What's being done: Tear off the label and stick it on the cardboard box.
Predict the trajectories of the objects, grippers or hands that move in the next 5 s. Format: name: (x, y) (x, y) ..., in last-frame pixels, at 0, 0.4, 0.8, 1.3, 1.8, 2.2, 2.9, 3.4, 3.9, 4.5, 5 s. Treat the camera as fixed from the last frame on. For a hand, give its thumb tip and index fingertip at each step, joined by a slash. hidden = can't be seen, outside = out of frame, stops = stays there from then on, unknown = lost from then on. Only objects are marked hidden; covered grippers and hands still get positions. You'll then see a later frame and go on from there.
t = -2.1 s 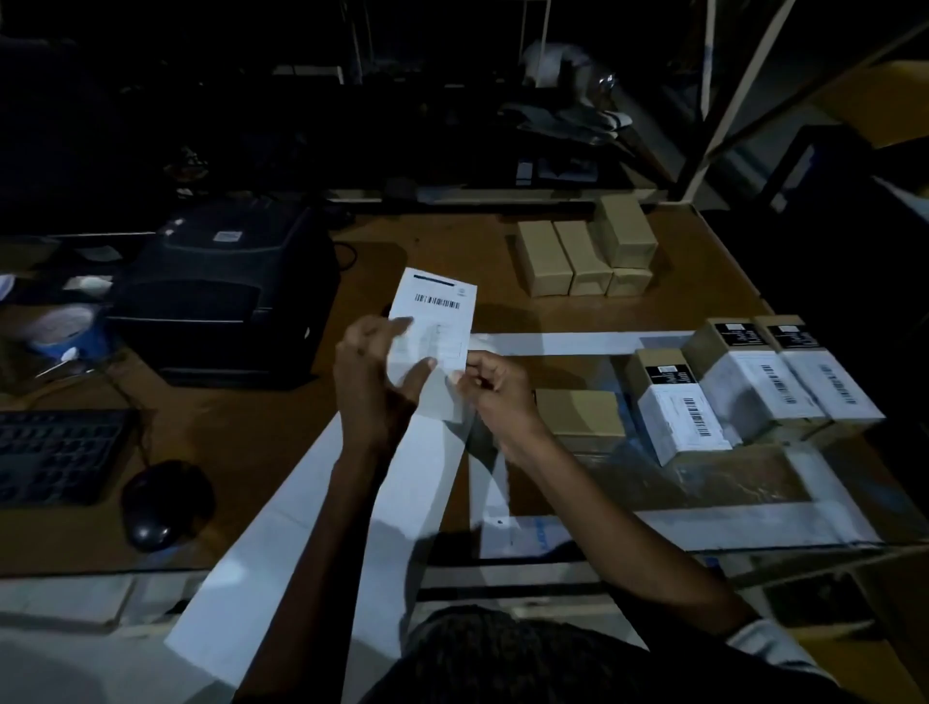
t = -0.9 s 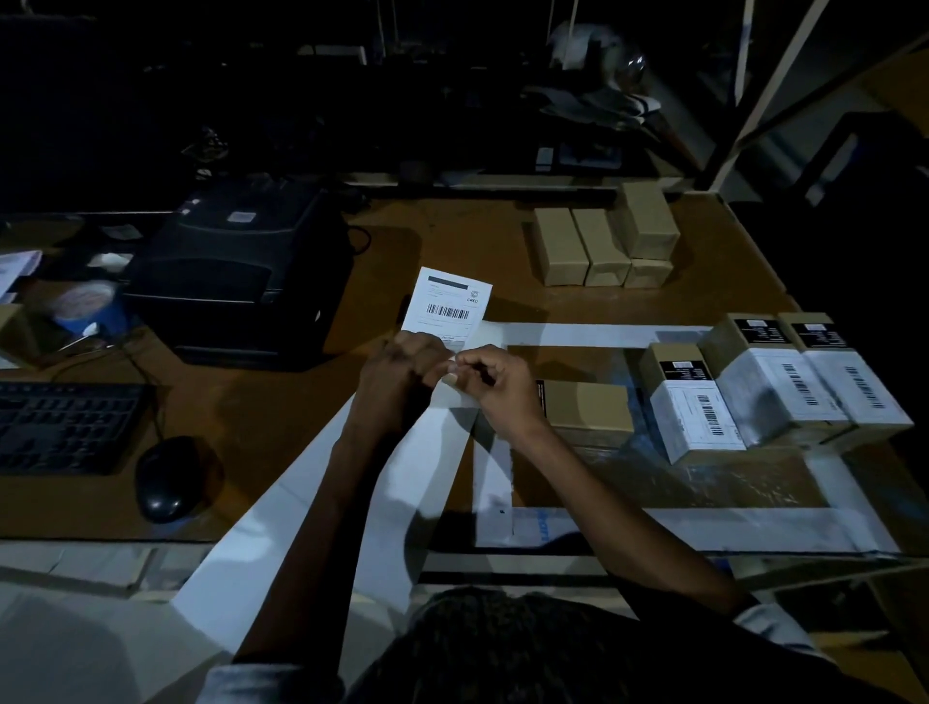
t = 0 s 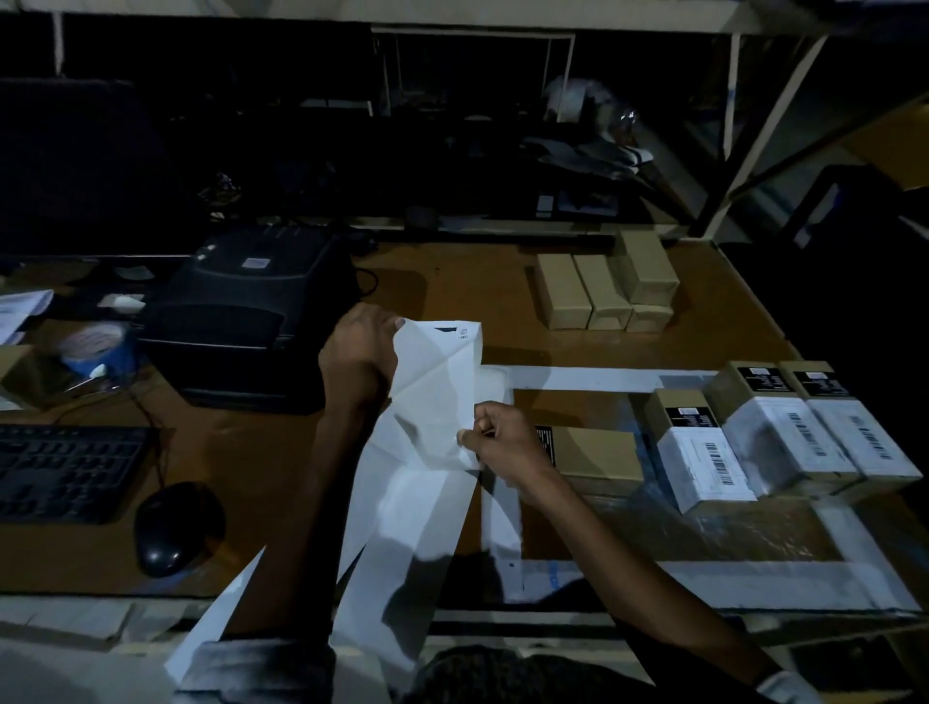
white barcode shipping label: (433, 353) (397, 296) (393, 251) (442, 266) (538, 341) (544, 428) (632, 451) (607, 454) (599, 456) (600, 462) (599, 465)
long white label backing strip: (414, 508) (413, 490) (410, 475) (413, 454) (456, 415) stops
left hand: (388, 315)/(389, 322) (348, 227)/(345, 239) (331, 191)/(328, 207) (406, 288)/(404, 277) (522, 409)/(510, 388) (572, 372)/(558, 367) (639, 392)/(640, 392) (615, 400)/(614, 397) (604, 406)/(601, 409) (607, 417)/(602, 417) (605, 420)/(599, 418)
right hand: (462, 438)/(482, 440) (462, 436)/(466, 436) (464, 433)/(464, 419) (472, 334)/(461, 352) (539, 367)/(533, 353) (554, 446)/(548, 433) (640, 466)/(636, 472) (605, 480)/(607, 488) (595, 478)/(625, 477) (597, 484)/(608, 486) (594, 486)/(605, 481)

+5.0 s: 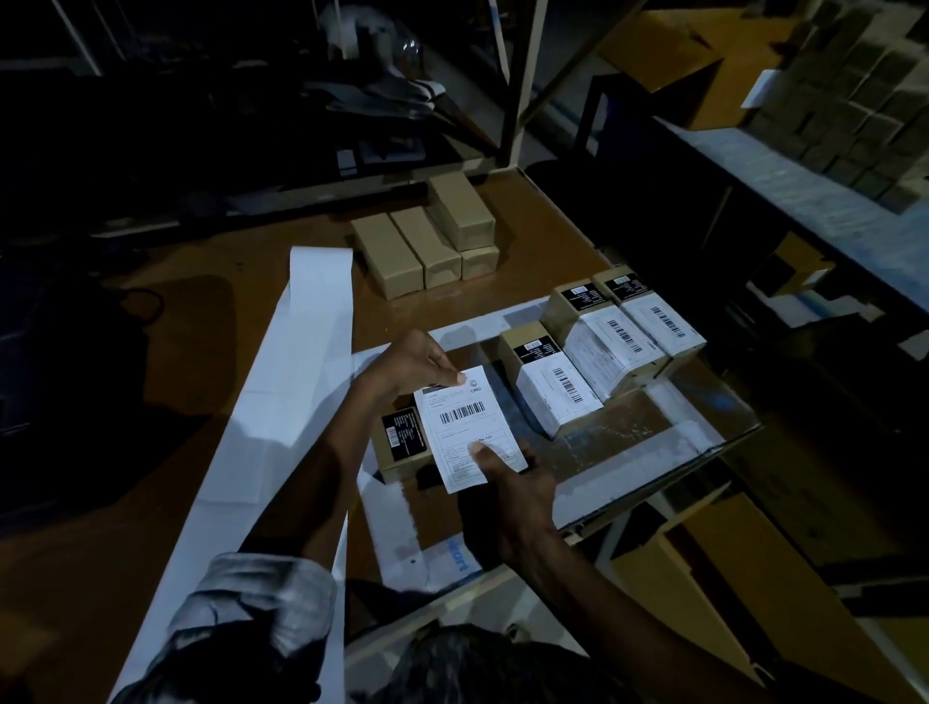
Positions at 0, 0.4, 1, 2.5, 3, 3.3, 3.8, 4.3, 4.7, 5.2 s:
small cardboard box with black sticker: (433, 431) (433, 431) (433, 431) (435, 431) (434, 433) (438, 431) (450, 417) stops
left hand: (463, 382)/(457, 382) (463, 384)/(459, 383) (464, 386)/(459, 384) (420, 406)/(388, 384) (419, 406)/(391, 386) (423, 407)/(392, 387) (434, 395)/(411, 395) (436, 392)/(418, 402) (436, 390)/(419, 398) (438, 400)/(419, 399)
right hand: (467, 454)/(478, 443) (468, 456)/(481, 441) (468, 456)/(482, 442) (445, 420)/(452, 382) (426, 442)/(430, 397) (491, 420)/(502, 377) (465, 397)/(454, 387) (453, 394)/(447, 390) (445, 389)/(448, 389) (463, 404)/(458, 379)

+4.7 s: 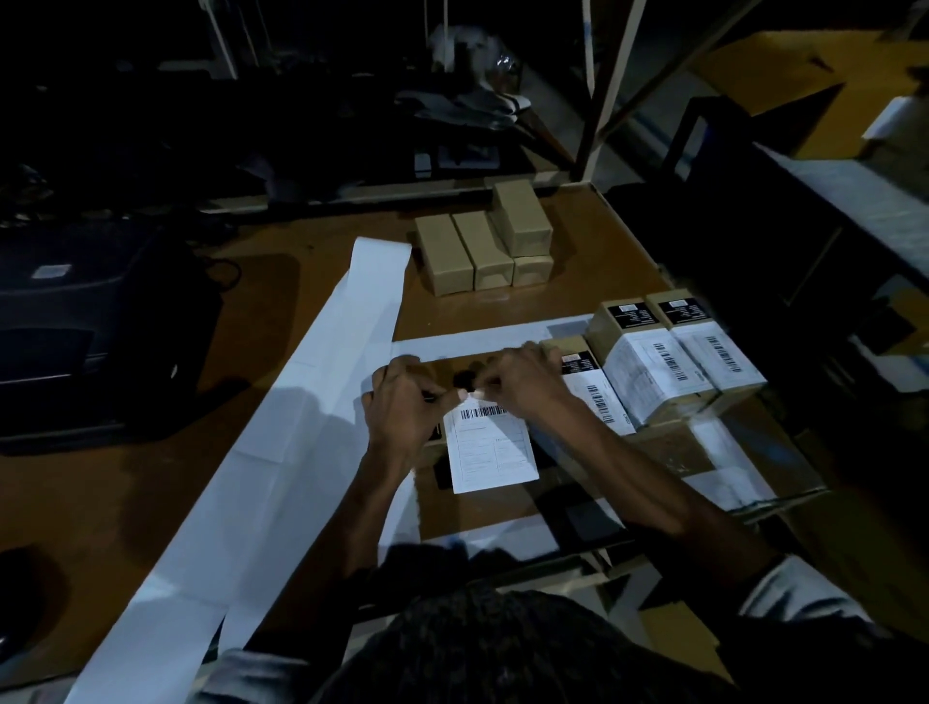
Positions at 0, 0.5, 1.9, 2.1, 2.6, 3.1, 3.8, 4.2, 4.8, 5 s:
white barcode shipping label: (488, 438) (489, 439) (470, 384) (475, 381) (477, 380) (478, 378) (467, 371) stops
small cardboard box with black sticker: (467, 411) (468, 411) (455, 390) (458, 386) (462, 385) (462, 383) (454, 380) stops
left hand: (463, 387)/(446, 393) (463, 396)/(446, 393) (477, 416)/(465, 361) (472, 399)/(461, 359) (477, 397)/(456, 365) (484, 392)/(454, 373) (455, 397)/(437, 372) (445, 400)/(435, 363) stops
right hand: (471, 387)/(476, 388) (487, 404)/(487, 379) (473, 403)/(482, 353) (495, 409)/(496, 367) (507, 404)/(512, 356) (523, 408)/(509, 367) (491, 425)/(480, 360) (501, 426)/(489, 360) (495, 421)/(523, 365) (472, 385)/(517, 345)

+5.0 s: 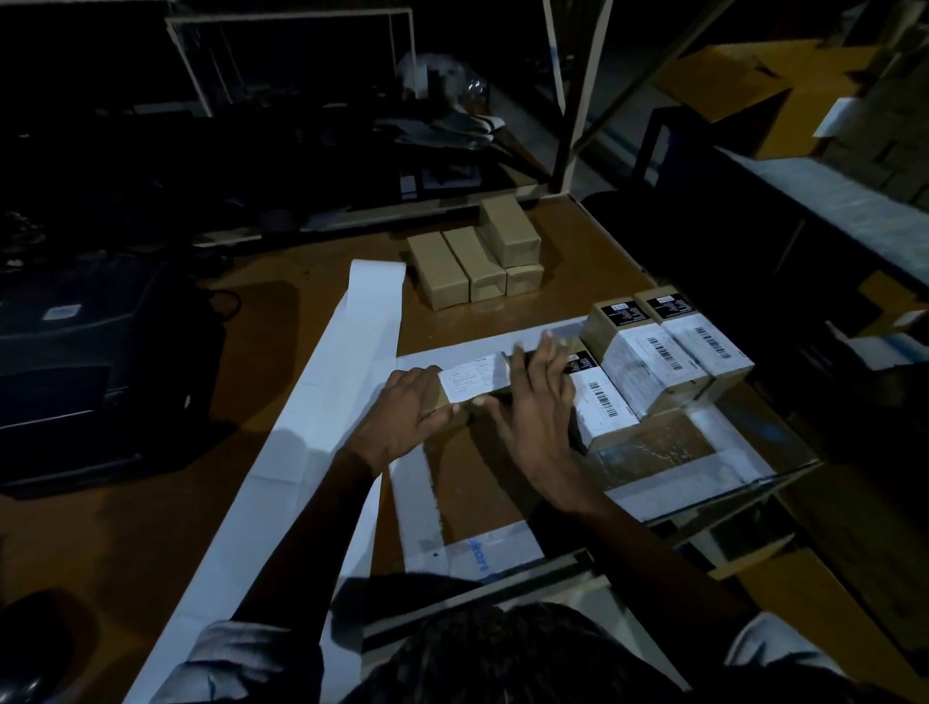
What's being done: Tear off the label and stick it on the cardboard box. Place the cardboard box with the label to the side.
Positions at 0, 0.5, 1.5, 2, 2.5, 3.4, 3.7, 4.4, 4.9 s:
white barcode shipping label: (475, 379) (475, 378) (495, 428) (493, 428) (492, 438) (554, 416) (601, 375) (621, 374) (619, 377)
small cardboard box with black sticker: (463, 392) (464, 392) (481, 433) (482, 434) (482, 442) (538, 404) (590, 363) (613, 364) (610, 367)
left hand: (459, 410)/(444, 375) (461, 408)/(448, 376) (475, 458)/(458, 401) (483, 465)/(455, 402) (468, 459)/(451, 396) (485, 379)/(464, 352) (547, 335)/(528, 300) (572, 337)/(541, 322) (591, 360)/(576, 353)
right hand: (481, 390)/(519, 350) (518, 386)/(506, 358) (521, 448)/(508, 400) (497, 421)/(507, 384) (480, 451)/(508, 391) (554, 462)/(589, 409) (588, 421)/(640, 379) (604, 422)/(633, 395) (696, 337)/(726, 316)

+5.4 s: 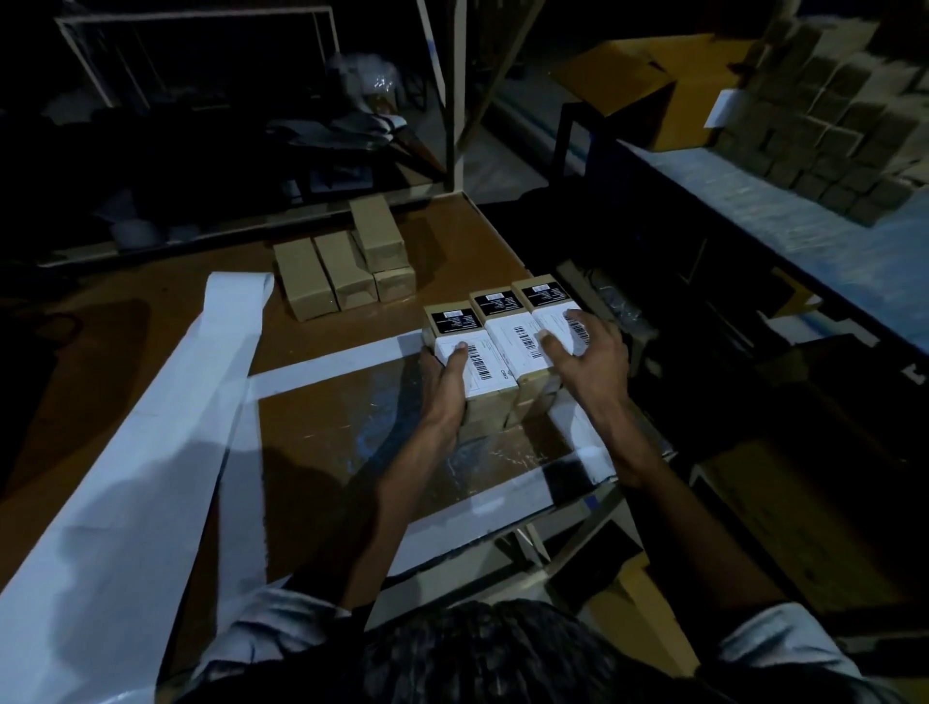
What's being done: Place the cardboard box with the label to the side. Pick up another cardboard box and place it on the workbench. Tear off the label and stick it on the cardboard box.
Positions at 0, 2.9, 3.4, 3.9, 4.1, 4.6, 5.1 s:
long white label backing strip: (145, 494) (145, 494) (145, 494) (145, 494) (179, 500) (192, 471) (118, 491)
small cardboard box with black sticker: (377, 232) (310, 472) (322, 455) (303, 452) stops
right hand: (543, 332)/(564, 319) (363, 499)/(354, 419) (367, 467)/(361, 409) (280, 421)/(287, 370) (213, 372)/(236, 348) (205, 293)/(224, 304) (134, 396)/(166, 403)

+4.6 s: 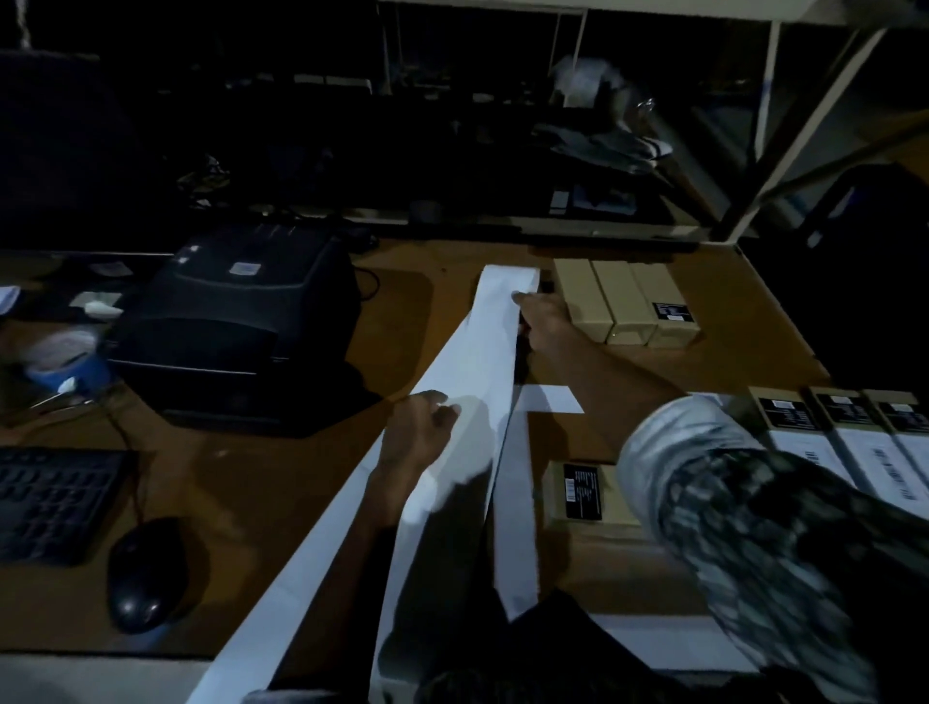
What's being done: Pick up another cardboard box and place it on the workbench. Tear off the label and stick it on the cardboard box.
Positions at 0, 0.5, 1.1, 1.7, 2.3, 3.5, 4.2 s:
long white label backing strip: (443, 450) (424, 462) (405, 513) (420, 518) (421, 485) (422, 514) (427, 527)
white barcode shipping label: hidden hidden hidden (442, 383) (430, 341) (431, 404) (424, 451)
left hand: (454, 401)/(445, 401) (455, 267)/(453, 296) (419, 423)/(402, 438) (428, 398)/(417, 377) (421, 377)/(370, 312) (451, 455)/(445, 437) (444, 485)/(440, 480)
right hand: (506, 294)/(514, 308) (473, 388)/(485, 400) (463, 401)/(462, 391) (444, 431)/(447, 397) (441, 392)/(448, 367) (441, 476)/(443, 442) (433, 519)/(436, 489)

